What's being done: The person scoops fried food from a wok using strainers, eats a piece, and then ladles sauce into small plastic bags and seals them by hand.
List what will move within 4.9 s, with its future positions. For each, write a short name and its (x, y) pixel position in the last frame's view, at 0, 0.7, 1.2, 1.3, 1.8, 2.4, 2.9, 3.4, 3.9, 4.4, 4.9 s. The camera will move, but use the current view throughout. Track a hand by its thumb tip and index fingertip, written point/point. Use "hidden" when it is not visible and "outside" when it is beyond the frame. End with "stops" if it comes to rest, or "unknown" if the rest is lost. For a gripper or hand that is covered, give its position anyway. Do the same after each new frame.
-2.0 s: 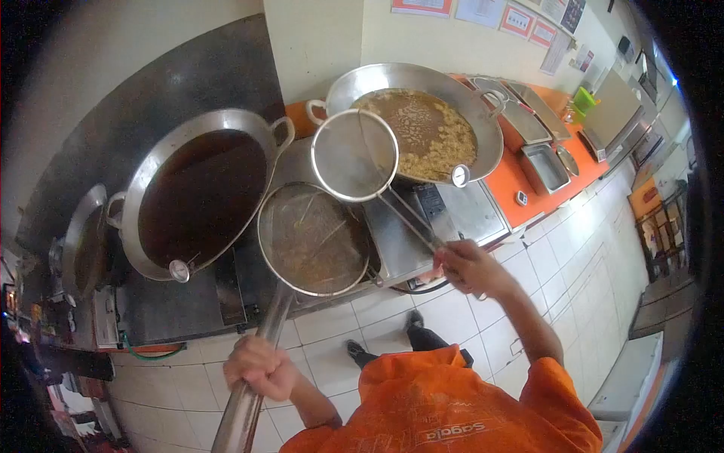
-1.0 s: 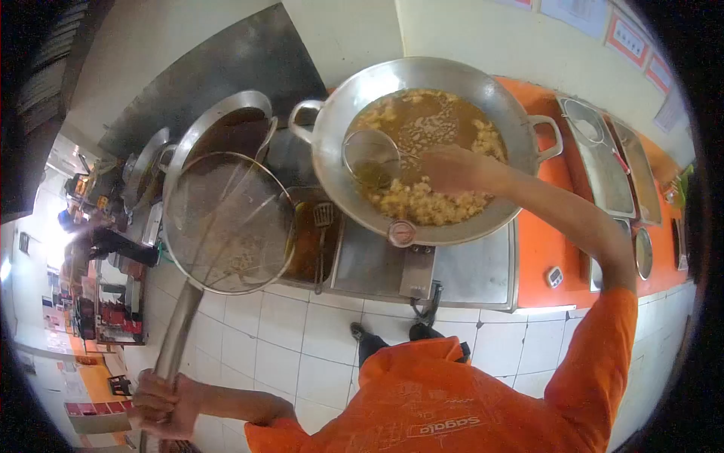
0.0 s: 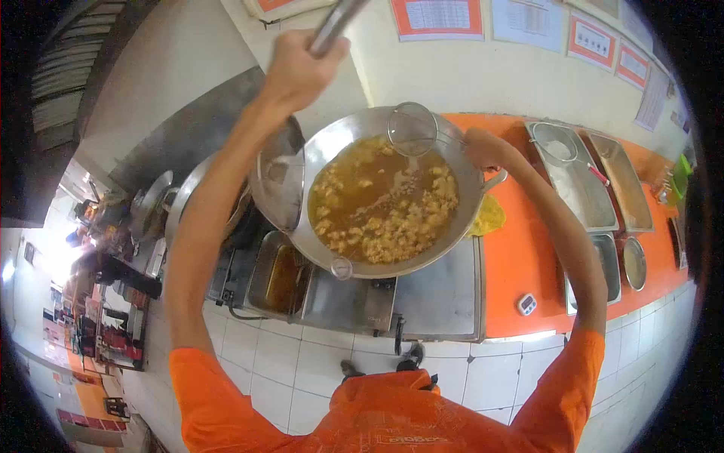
large mesh strainer with thick steel handle: (279, 176) (314, 161) (275, 174) (267, 175) (237, 173) (259, 176) (283, 166) (259, 154) (264, 170) (270, 172) (238, 156)
small mesh skimmer with wire handle: (412, 129) (424, 131) (332, 141) (294, 148) (424, 146) (328, 157) (329, 132) (356, 222) (344, 174) (308, 127) (407, 153)
batch of golden fried food pieces: (396, 221) (396, 221) (365, 199) (352, 197) (364, 192) (352, 183) (341, 175) (318, 160) (330, 179) (342, 171) (307, 144)
left hand: (348, 40)/(327, 63) (341, 39)/(325, 60) (234, 89)/(239, 105) (222, 111)/(227, 124) (214, 122)/(213, 138) (227, 128)/(230, 144) (224, 141)/(228, 149) (217, 130)/(220, 143) (205, 159)/(208, 171) (213, 156)/(216, 165) (191, 137)/(198, 147)
right hand: (474, 156)/(481, 162) (427, 167)/(434, 159) (361, 171)/(359, 164) (329, 173)/(328, 161) (459, 180)/(463, 171) (355, 180)/(353, 170) (375, 175)/(372, 148) (408, 241)/(411, 244) (399, 194)/(402, 200) (363, 172)/(356, 142) (441, 193)/(445, 188)

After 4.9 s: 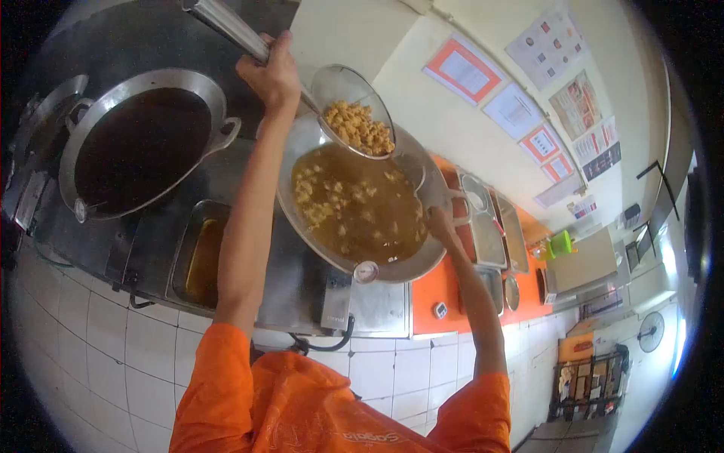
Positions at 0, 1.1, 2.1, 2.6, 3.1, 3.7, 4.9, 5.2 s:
large mesh strainer with thick steel handle: (352, 112) (365, 123) (392, 149) (399, 132) (401, 116) (391, 100) (386, 167) (384, 174)
small mesh skimmer with wire handle: (407, 172) (404, 204) (451, 205) (377, 227) (343, 201) (348, 161) (403, 133) (375, 138)
batch of golden fried food pieces: (359, 128) (369, 139) (396, 162) (403, 145) (406, 129) (396, 114) (391, 183) (389, 188)
left hand: (284, 32)/(277, 53) (269, 49)/(254, 73) (293, 68)/(279, 92) (294, 42)/(276, 73) (301, 28)/(284, 57) (300, 16)/(279, 45) (285, 97)/(273, 126) (291, 107)/(275, 133)
right hand: (429, 217)/(431, 213) (463, 237)/(465, 242) (470, 250)/(470, 243) (424, 252)/(428, 254) (387, 209)/(389, 211) (379, 199)/(373, 196) (434, 198)/(435, 185) (425, 211)/(429, 183)

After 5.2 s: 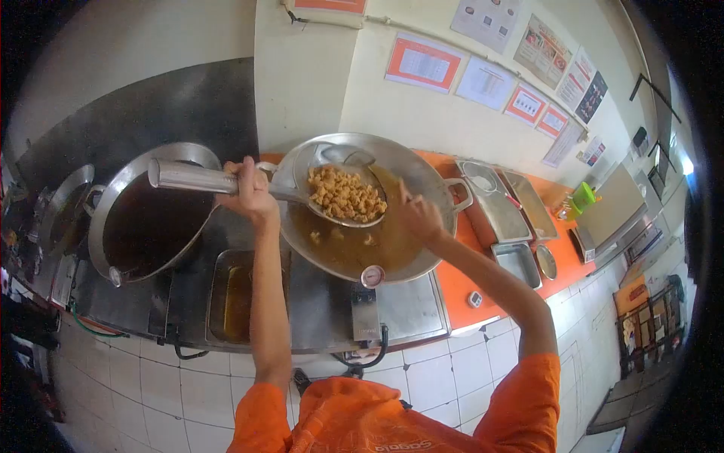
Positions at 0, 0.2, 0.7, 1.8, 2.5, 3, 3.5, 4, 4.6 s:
large mesh strainer with thick steel handle: (338, 185) (331, 181) (316, 160) (324, 150) (335, 163) (330, 163) (328, 162) (333, 166) (307, 148)
small mesh skimmer with wire handle: (346, 156) (398, 142) (355, 227) (388, 128) (410, 169) (399, 217) (411, 178) (338, 139) (369, 104)
batch of golden fried food pieces: (346, 195) (339, 190) (324, 169) (333, 159) (341, 171) (338, 171) (336, 171) (341, 175) (315, 156)
left hand: (248, 157)/(244, 179) (231, 155)/(231, 176) (194, 152)/(195, 177) (197, 136)/(202, 164) (218, 145)/(217, 168) (204, 153)/(206, 175) (198, 156)/(202, 181) (202, 161)/(206, 181) (185, 129)/(187, 154)
right hand: (412, 206)/(407, 180) (441, 208)/(442, 184) (417, 250)/(404, 247) (440, 178)/(437, 172) (456, 203)/(453, 187) (448, 236)/(459, 242) (452, 205)/(456, 211) (398, 189)/(401, 167) (425, 176)/(427, 169)

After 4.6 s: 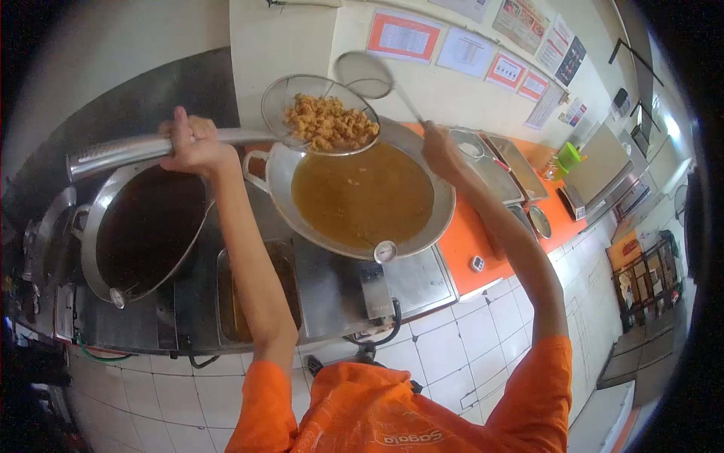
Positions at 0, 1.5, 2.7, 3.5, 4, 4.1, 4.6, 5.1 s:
large mesh strainer with thick steel handle: (320, 116) (326, 96) (364, 111) (351, 111) (346, 111) (341, 107) (307, 107) (309, 109)
small mesh skimmer with wire handle: (363, 75) (339, 79) (346, 214) (328, 208) (337, 195) (339, 194) (331, 197) (317, 194)
batch of golden fried food pieces: (329, 123) (336, 103) (373, 117) (360, 118) (355, 118) (350, 114) (317, 113) (318, 115)
left hand: (181, 108)/(185, 136) (203, 80)/(201, 104) (231, 94)/(235, 124) (214, 101)/(217, 131) (209, 104)/(212, 129) (202, 102)/(205, 125) (170, 105)/(171, 127) (174, 86)/(176, 108)
right hand: (427, 141)/(427, 134) (398, 125)/(400, 111) (408, 218)/(402, 222) (404, 221)/(407, 229) (415, 219)/(413, 228) (416, 219)/(420, 228) (411, 233)/(398, 234) (385, 235)/(378, 241)

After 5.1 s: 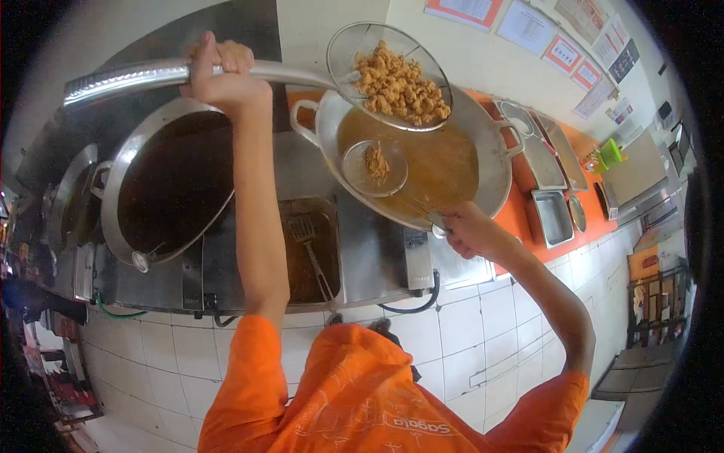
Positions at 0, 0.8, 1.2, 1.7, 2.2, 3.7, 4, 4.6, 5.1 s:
large mesh strainer with thick steel handle: (388, 77) (338, 102) (330, 102) (345, 92) (365, 83) (380, 80) (378, 83) (349, 97) (335, 105)
small mesh skimmer with wire handle: (376, 168) (311, 224) (308, 231) (319, 220) (348, 201) (357, 166) (361, 159) (335, 181) (315, 243)
batch of golden fried food pieces: (399, 86) (347, 108) (337, 107) (354, 99) (375, 90) (388, 89) (387, 94) (358, 106) (344, 114)
left hand: (209, 40)/(212, 67) (195, 51)/(205, 71) (190, 59)/(201, 82) (197, 54)/(204, 76) (203, 46)/(204, 65) (209, 51)/(215, 75) (203, 53)/(203, 69) (214, 48)/(215, 68) (215, 31)/(212, 55)
right hand: (445, 222)/(437, 227) (383, 284)/(380, 266) (390, 277)/(387, 259) (381, 284)/(380, 290) (486, 260)/(497, 274) (420, 216)/(410, 216) (414, 214)/(407, 209) (424, 259)/(414, 239) (392, 289)/(387, 269)

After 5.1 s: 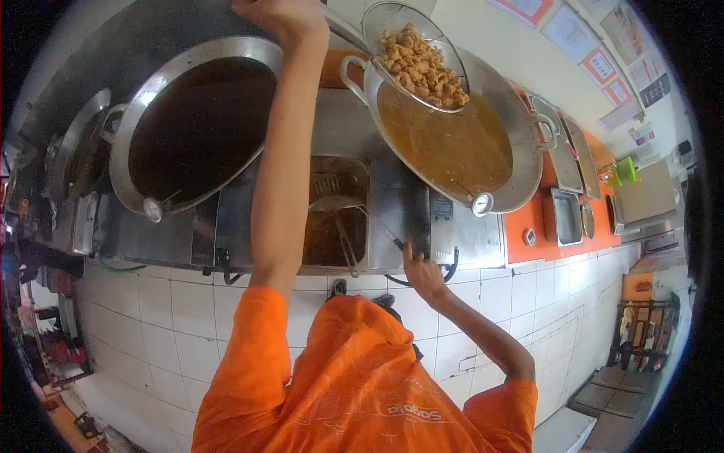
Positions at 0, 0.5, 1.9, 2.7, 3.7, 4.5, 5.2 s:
large mesh strainer with thick steel handle: (415, 57) (417, 58) (429, 83) (452, 64) (345, 136) (321, 252) (326, 207)
small mesh skimmer with wire handle: (337, 204) (336, 198) (306, 189) (306, 189) (306, 189) hidden hidden
batch of golden fried food pieces: (423, 68) (425, 69) (436, 93) (462, 73) (347, 144) (322, 258) (327, 212)
left hand: outside outside (289, 53)/(293, 83) (322, 130)/(322, 143) (380, 452)/(380, 452) (273, 419)/(266, 415) (281, 363)/(282, 360)
right hand: (414, 261)/(412, 240) (410, 259)/(409, 244) (410, 308)/(404, 307) (386, 89)/(379, 97) (348, 316)/(344, 311) (320, 367)/(320, 365) (317, 323)/(309, 319)

